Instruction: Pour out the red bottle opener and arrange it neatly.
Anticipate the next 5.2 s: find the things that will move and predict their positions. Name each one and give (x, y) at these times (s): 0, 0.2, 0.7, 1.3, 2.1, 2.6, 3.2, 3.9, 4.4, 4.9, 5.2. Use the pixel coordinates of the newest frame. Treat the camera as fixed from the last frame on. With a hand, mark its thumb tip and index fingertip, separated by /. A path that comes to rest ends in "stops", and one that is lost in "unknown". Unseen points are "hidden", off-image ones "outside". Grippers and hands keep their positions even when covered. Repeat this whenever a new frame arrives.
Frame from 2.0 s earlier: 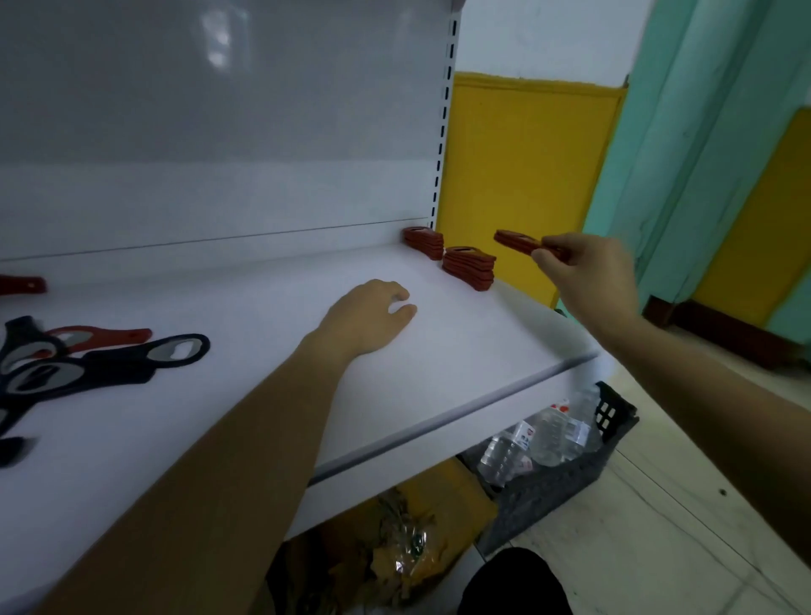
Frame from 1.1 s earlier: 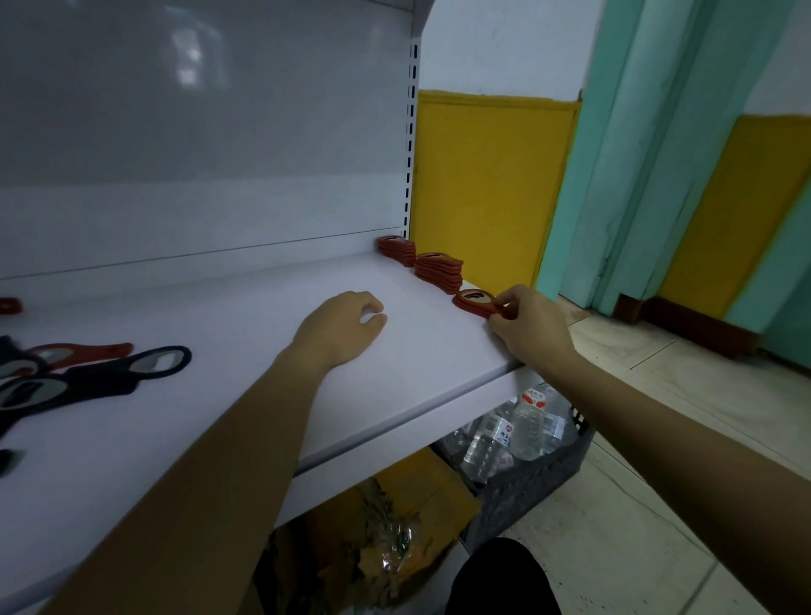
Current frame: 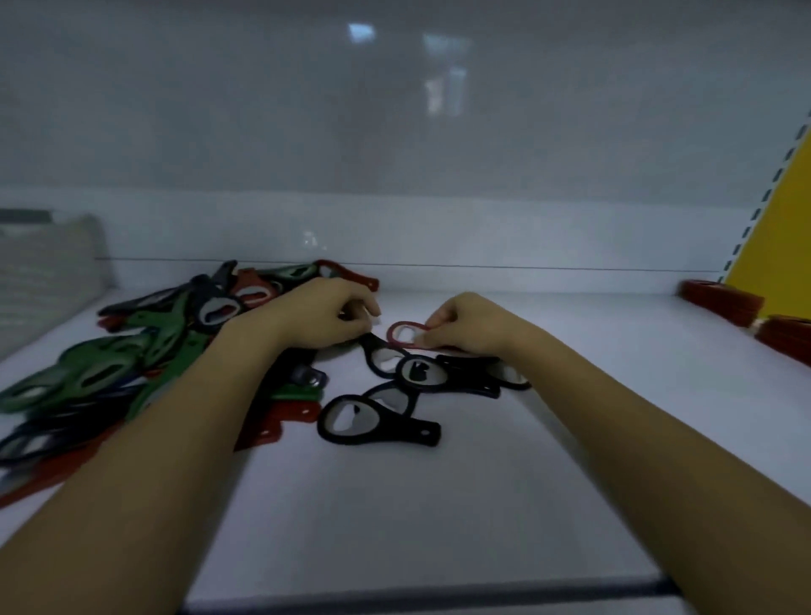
red bottle opener: (418, 336) (428, 319) (437, 303) (429, 304) (427, 306) (427, 295) hidden hidden hidden hidden hidden
red bottle opener: hidden hidden hidden hidden hidden (324, 267) (417, 288) hidden hidden hidden hidden
red bottle opener: hidden hidden hidden hidden hidden (316, 304) (319, 303) (322, 302) (370, 262) (407, 278) hidden
stack of red bottle openers: hidden hidden hidden hidden hidden hidden (419, 293) (433, 306) (439, 296) (408, 276) (278, 258)
left hand: (367, 322)/(377, 311) (329, 305)/(348, 282) (340, 318)/(354, 303) (319, 307)/(327, 280) (308, 297)/(321, 278) (303, 278)/(301, 268) (411, 297)/(422, 302) (311, 299)/(325, 277) (374, 240)/(358, 244) (405, 257)/(405, 258) (275, 239)/(286, 236)
right hand: (411, 339)/(430, 345) (429, 323)/(436, 305) (445, 303)/(440, 283) (437, 301)/(433, 284) (437, 305)/(430, 288) (437, 298)/(432, 276) (425, 281)/(427, 282) (433, 291)/(433, 285) (444, 288)/(429, 272) (422, 267)/(404, 244) (390, 269)/(381, 258)

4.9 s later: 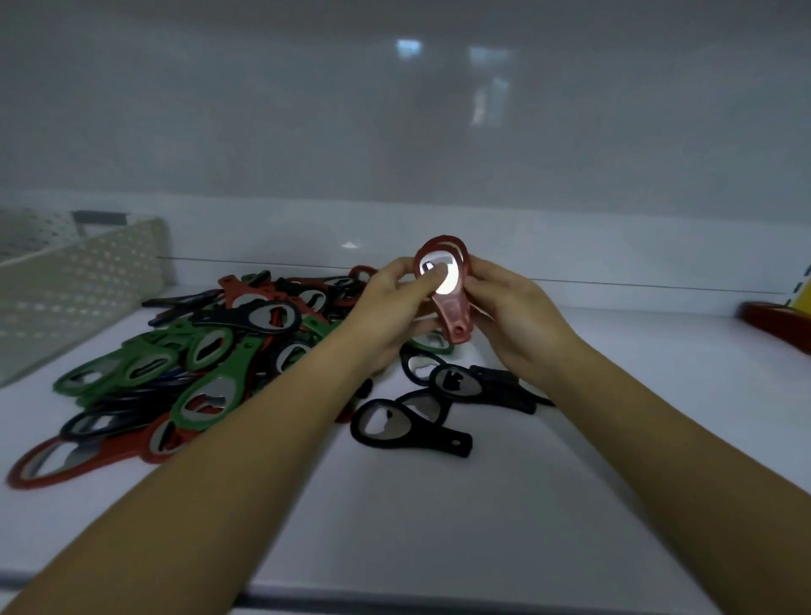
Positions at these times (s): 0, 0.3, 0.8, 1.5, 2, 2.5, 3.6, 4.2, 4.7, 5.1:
stack of red bottle openers: (446, 285) (321, 264) (305, 265) (294, 270) (293, 264) (299, 269) (246, 253) (220, 301) (205, 293) (219, 289)
red bottle opener: hidden hidden hidden hidden (348, 290) (394, 260) hidden hidden hidden hidden
pair of red bottle openers: hidden hidden hidden hidden hidden hidden hidden hidden (287, 279) (280, 219)
left hand: (444, 266)/(444, 267) (319, 245)/(329, 242) (285, 222)/(285, 219) (281, 228)/(268, 217) (271, 219)/(285, 223) (287, 224)/(289, 208) (245, 213)/(226, 185) (205, 247)/(210, 240) (182, 241)/(178, 234) (205, 232)/(207, 220)
right hand: (460, 278)/(443, 254) (428, 278)/(419, 267) (393, 276)/(401, 285) (348, 299)/(354, 284) (349, 286)/(361, 262) (408, 232)/(402, 215) (313, 298)/(307, 295) (234, 289)/(292, 286) (282, 275)/(292, 277) (292, 212)/(291, 212)

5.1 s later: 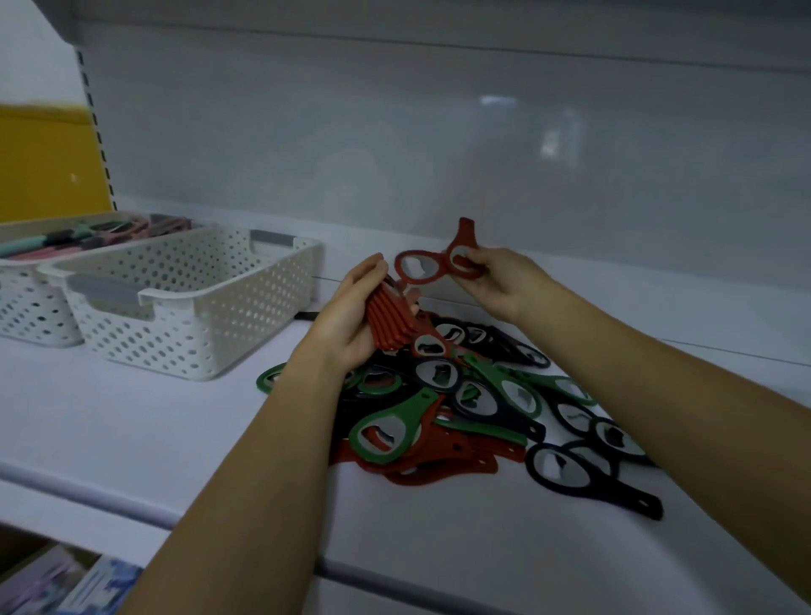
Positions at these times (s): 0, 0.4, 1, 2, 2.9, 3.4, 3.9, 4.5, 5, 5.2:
stack of red bottle openers: (390, 316) (378, 305) (394, 299) outside outside outside outside outside outside outside
pair of red bottle openers: (444, 259) (409, 283) hidden hidden hidden hidden hidden hidden hidden hidden
left hand: (391, 265)/(389, 255) (392, 268)/(370, 244) (392, 244)/(387, 230) outside outside outside/(778, 419) stops
right hand: (460, 255)/(451, 252) (419, 297)/(413, 293) (440, 290)/(437, 294) outside outside outside outside outside outside outside

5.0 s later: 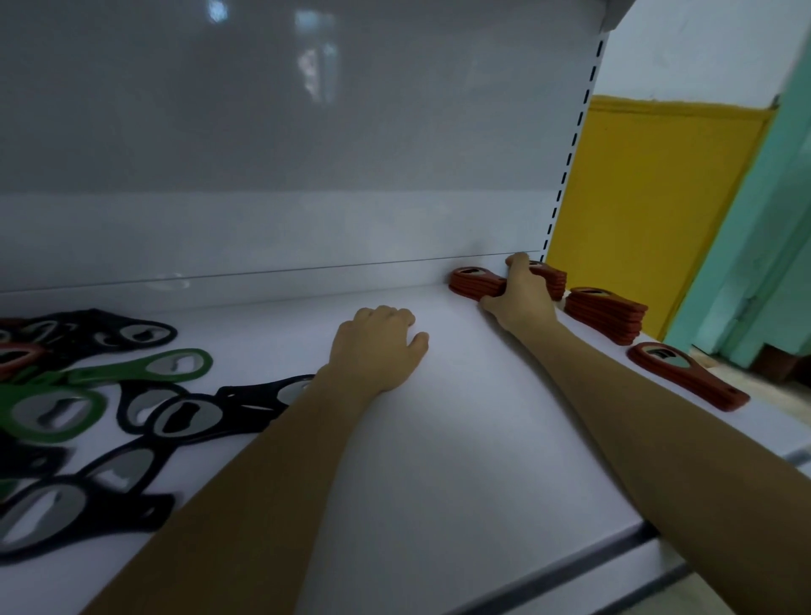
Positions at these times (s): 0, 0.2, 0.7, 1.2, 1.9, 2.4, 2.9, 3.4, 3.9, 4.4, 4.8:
stack of red bottle openers: (478, 283) (483, 284) (486, 285) (485, 286) (447, 294) (398, 310) (388, 283) (382, 288) (383, 293) (394, 297) (388, 307)
left hand: (423, 328)/(411, 311) (423, 328)/(411, 314) (423, 326)/(410, 311) (422, 326)/(411, 309) (410, 305)/(392, 286) (379, 287)/(381, 296) (393, 271)/(377, 239) (398, 242)/(393, 215) (401, 232)/(392, 216) (423, 266)/(421, 244) (408, 265)/(406, 241)
right hand: (487, 298)/(508, 264) (489, 298)/(513, 267) (495, 292)/(511, 273) (490, 274)/(494, 266) (452, 315)/(455, 285) (410, 338)/(413, 304) (384, 332)/(406, 301) (388, 311)/(419, 295) (371, 325)/(392, 253) (387, 323)/(388, 273) (383, 332)/(389, 277)

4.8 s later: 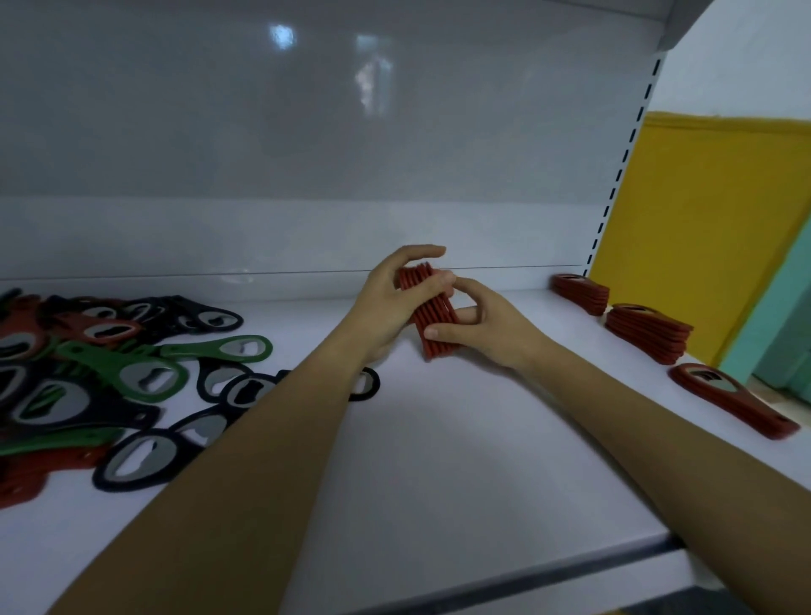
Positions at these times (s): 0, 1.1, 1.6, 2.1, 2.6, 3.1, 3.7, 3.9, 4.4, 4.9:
stack of red bottle openers: (431, 309) (521, 278) (518, 290) (521, 293) (518, 294) (516, 292) (509, 292) stops
stack of red bottle openers: hidden hidden hidden hidden hidden hidden hidden hidden (46, 277) outside
left hand: (452, 272)/(451, 250) (454, 314)/(446, 299) (457, 326)/(457, 315) (457, 327)/(456, 319) (457, 326)/(456, 319) (458, 327)/(458, 317) (208, 293)/(222, 275) (111, 325)/(148, 318) (59, 267)/(72, 266) outside
right hand: (424, 333)/(432, 282) (514, 303)/(548, 294) (520, 307)/(537, 292) (515, 307)/(544, 275) (514, 304)/(541, 276) (515, 286)/(530, 260) (258, 351)/(253, 334) (169, 349)/(163, 337) (84, 309)/(87, 288) (66, 318)/(84, 320)

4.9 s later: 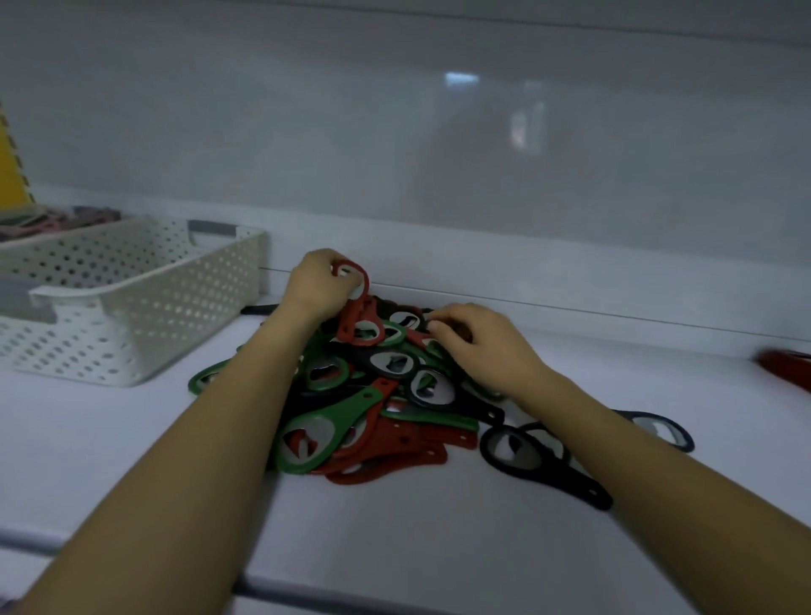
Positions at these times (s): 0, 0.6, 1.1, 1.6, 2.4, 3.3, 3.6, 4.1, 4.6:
stack of red bottle openers: (351, 294) (380, 298) (344, 270) (339, 280) (395, 280) (374, 284) (414, 309) (411, 296) (403, 293)
red bottle opener: (424, 340) (443, 306) hidden hidden hidden hidden hidden hidden hidden
red bottle opener: (367, 327) (367, 327) (367, 327) (405, 286) hidden hidden hidden hidden hidden
red bottle opener: hidden (395, 436) (395, 436) (395, 436) (395, 436) (402, 357) (458, 298) hidden hidden
red bottle opener: (450, 436) (450, 436) (450, 436) (450, 436) (450, 436) (450, 436) (450, 436) (450, 436) (441, 410)
left hand: (356, 270)/(352, 269) (399, 250)/(407, 274) (351, 243)/(362, 250) (341, 233)/(358, 268) (400, 255)/(412, 247) (378, 264)/(393, 241) (443, 280)/(439, 261) (416, 278)/(411, 239) (419, 262)/(415, 235)
right hand: (427, 321)/(422, 323) (450, 280)/(447, 258) (379, 276)/(397, 271) (420, 277)/(409, 269) (414, 423)/(392, 403) (428, 356)/(420, 351) (474, 303)/(469, 306) (441, 348)/(452, 356) (452, 407)/(441, 396)

